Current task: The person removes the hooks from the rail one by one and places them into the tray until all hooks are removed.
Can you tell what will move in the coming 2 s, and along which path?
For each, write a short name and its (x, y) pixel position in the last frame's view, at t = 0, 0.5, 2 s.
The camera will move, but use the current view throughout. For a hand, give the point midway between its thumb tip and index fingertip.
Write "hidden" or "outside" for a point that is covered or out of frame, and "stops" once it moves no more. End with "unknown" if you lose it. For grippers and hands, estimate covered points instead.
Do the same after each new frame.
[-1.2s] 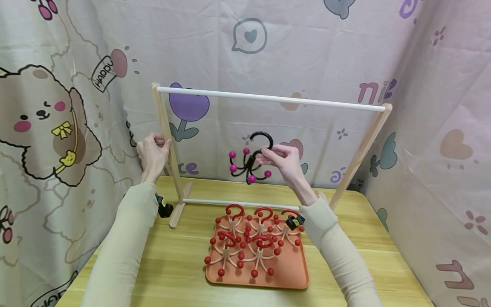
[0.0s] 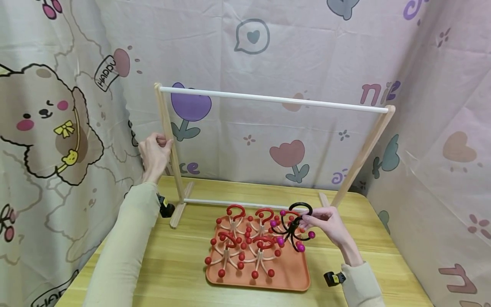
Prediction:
black hook with magenta balls: (293, 227) (295, 244) (290, 259)
right hand: (299, 220) (300, 235) (294, 253)

